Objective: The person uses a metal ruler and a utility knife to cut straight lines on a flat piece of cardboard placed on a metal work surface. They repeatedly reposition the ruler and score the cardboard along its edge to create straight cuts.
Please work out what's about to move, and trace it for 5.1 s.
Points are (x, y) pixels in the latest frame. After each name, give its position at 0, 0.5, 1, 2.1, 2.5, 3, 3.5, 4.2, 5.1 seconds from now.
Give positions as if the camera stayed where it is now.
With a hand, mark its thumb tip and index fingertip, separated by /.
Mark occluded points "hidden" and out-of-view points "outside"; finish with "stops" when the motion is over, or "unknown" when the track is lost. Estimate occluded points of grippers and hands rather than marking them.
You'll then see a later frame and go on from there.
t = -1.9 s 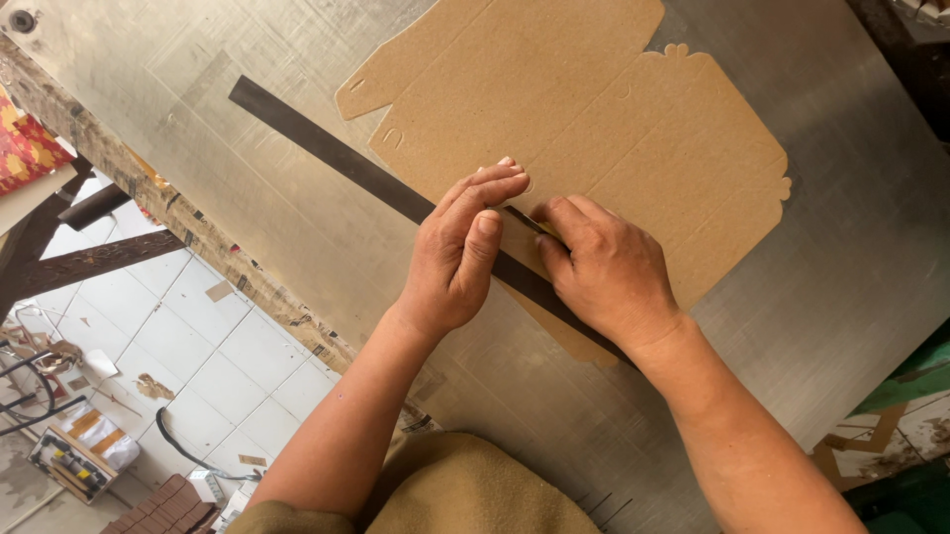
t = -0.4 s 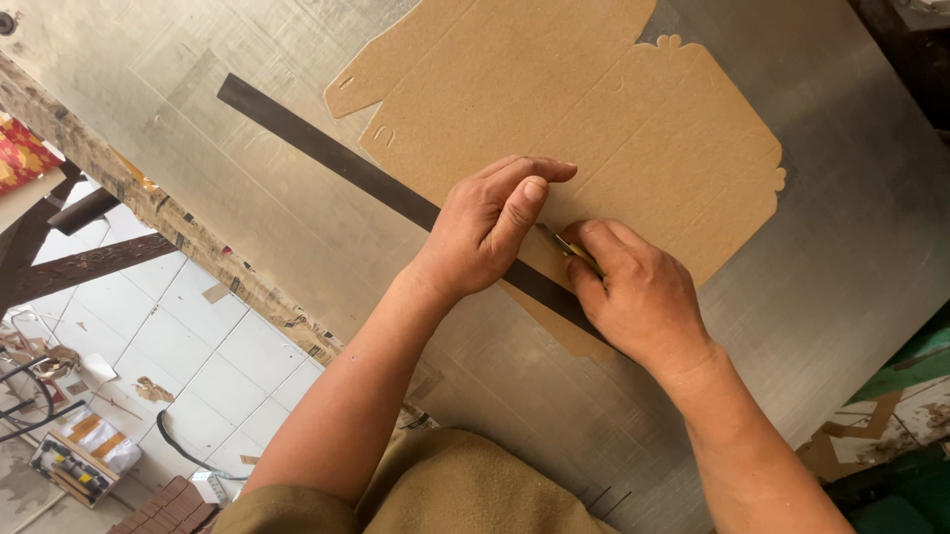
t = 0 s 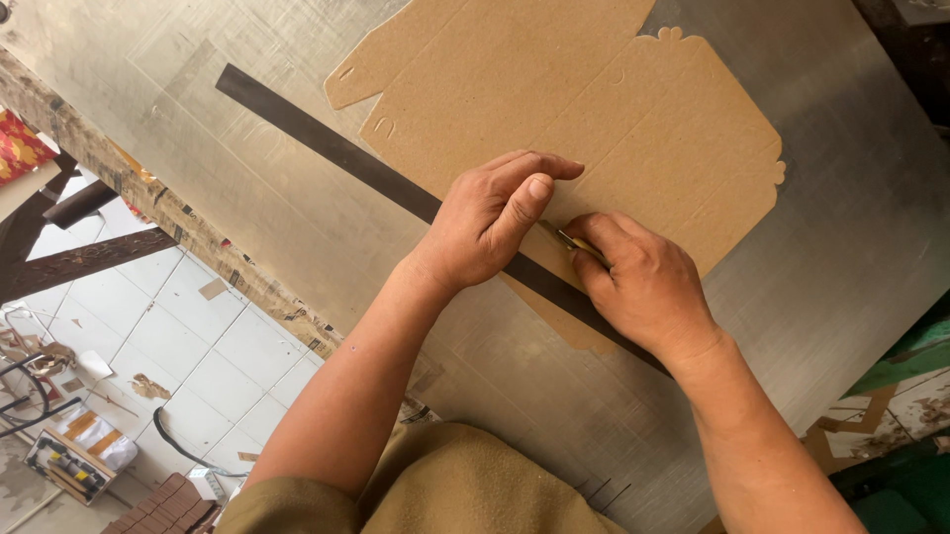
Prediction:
long dark metal ruler: (454, 224) (463, 240) (439, 301) (429, 291) stops
yellow and black utility knife: (580, 248) (586, 249) (589, 270) (576, 244) (575, 242) (574, 242) (567, 239) (560, 240) (567, 242)
left hand: (544, 178)/(579, 172) (497, 165)/(550, 142) (492, 254)/(524, 228) (467, 227)/(515, 208) (463, 224)/(511, 205) (464, 220)/(510, 201) stops
right hand: (574, 251)/(574, 237) (580, 252)/(576, 234) (585, 276)/(574, 256) (570, 250)/(561, 231) stops

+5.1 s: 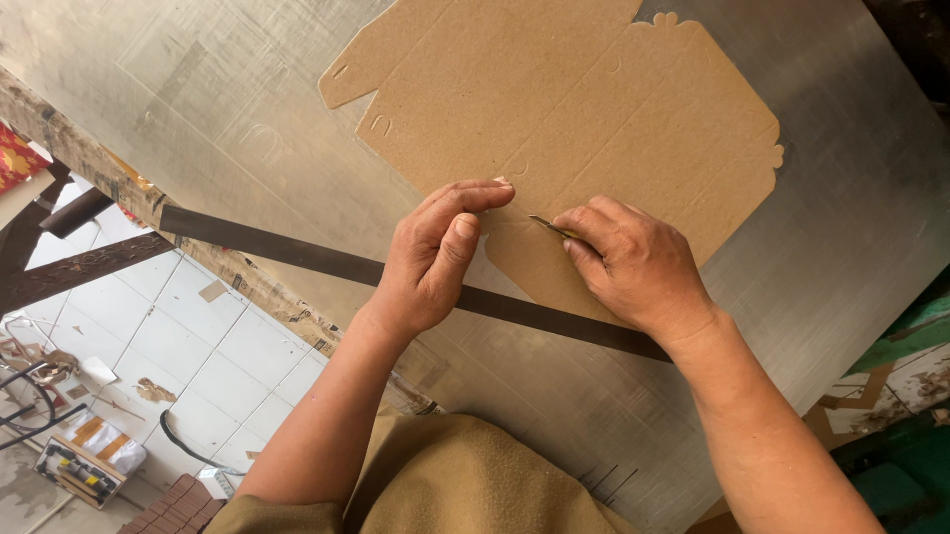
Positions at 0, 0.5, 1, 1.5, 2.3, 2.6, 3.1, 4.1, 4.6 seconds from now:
yellow and black utility knife: (568, 234) (570, 234) (547, 224) (547, 226) (537, 218) (535, 216) (535, 216) (504, 215) (688, 299)
left hand: (468, 213)/(512, 191) (468, 213)/(512, 190) (469, 213)/(513, 189) (466, 213)/(510, 190) (469, 215)/(511, 190) (469, 214)/(510, 190) (469, 212)/(510, 188) (466, 213)/(507, 189) (452, 226)/(495, 201)
right hand: (570, 245)/(561, 230) (569, 244)/(560, 229) (565, 247)/(557, 245) (574, 242)/(566, 239) (538, 226)/(538, 216) (537, 226)/(537, 216) (536, 225)/(540, 219) (537, 227)/(527, 232) (665, 316)/(676, 284)

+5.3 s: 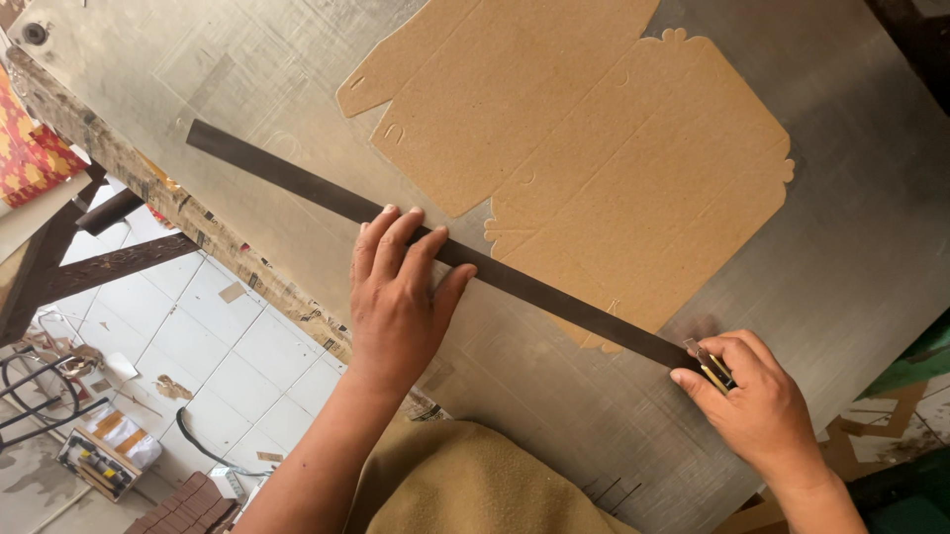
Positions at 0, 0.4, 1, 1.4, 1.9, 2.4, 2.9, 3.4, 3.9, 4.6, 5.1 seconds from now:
long dark metal ruler: (445, 249) (468, 218) (480, 207) stops
yellow and black utility knife: (715, 371) (727, 370) (743, 365) stops
left hand: (470, 264)/(441, 234) (481, 230)/(435, 187) (486, 213)/(443, 170) (485, 210)/(444, 168) (486, 210)/(445, 169) (488, 210)/(446, 170) stops
right hand: (681, 376)/(700, 355) (692, 376)/(706, 356) (698, 372)/(715, 355) (701, 367)/(717, 351) stops

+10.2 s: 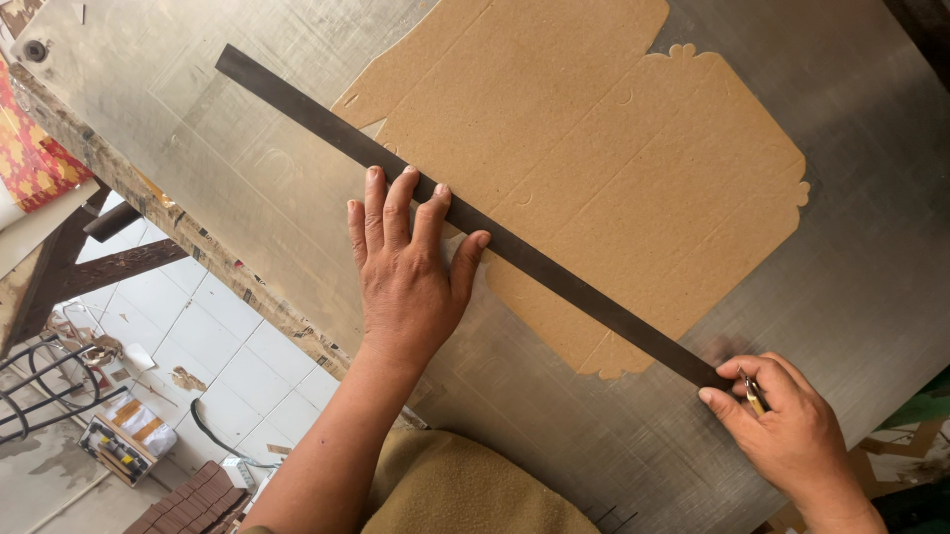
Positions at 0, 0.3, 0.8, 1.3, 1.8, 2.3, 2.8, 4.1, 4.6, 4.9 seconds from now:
yellow and black utility knife: (754, 396) (755, 395) (756, 394) (756, 396) (749, 385) (748, 389) (749, 388) (757, 385) (660, 286) (543, 246)
left hand: (481, 230)/(443, 196) (481, 231)/(443, 196) (480, 231)/(444, 195) (482, 231)/(445, 196) (482, 230)/(444, 197) (483, 229)/(445, 197) (484, 231)/(446, 195) (523, 255)/(469, 218) (520, 254)/(472, 221) (519, 253)/(473, 227)
right hand: (709, 395)/(723, 377) (710, 395)/(724, 377) (711, 396)/(725, 377) (710, 395)/(725, 378) (711, 397)/(725, 384) (710, 398)/(725, 382) (711, 399)/(724, 382) (718, 394)/(728, 370) (643, 310)/(657, 244) (559, 275)/(530, 220)

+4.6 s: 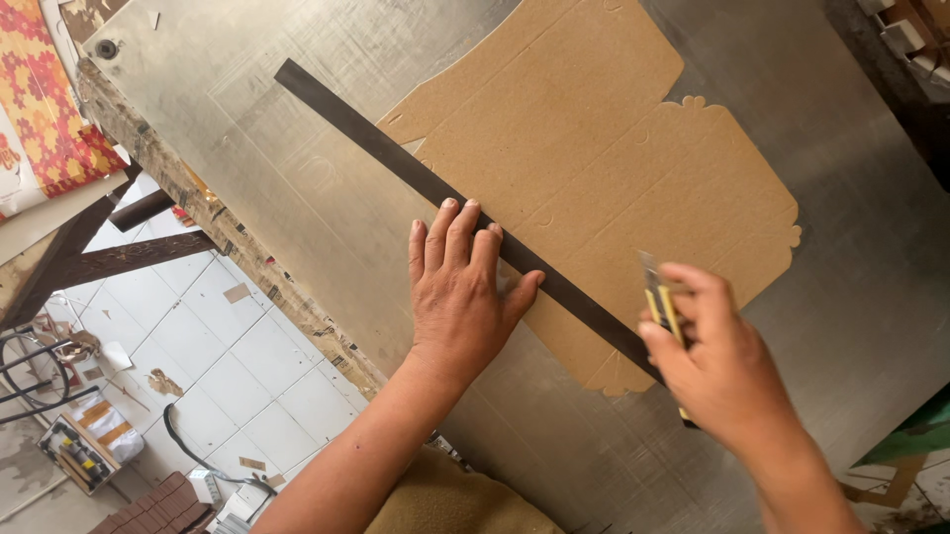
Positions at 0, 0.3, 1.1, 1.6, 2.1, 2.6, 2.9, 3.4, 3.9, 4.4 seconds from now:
yellow and black utility knife: (663, 311) (559, 268) (533, 257) (533, 255) (575, 289) (579, 293) (581, 293) (585, 283) (542, 260) (537, 257)
right hand: (647, 332)/(662, 273) (571, 295)/(548, 243) (557, 288)/(535, 247) (561, 292)/(536, 250) (604, 321)/(575, 282) (612, 323)/(581, 284) (611, 324)/(580, 286) (605, 317)/(574, 265) (571, 291)/(540, 247) (564, 291)/(537, 248)

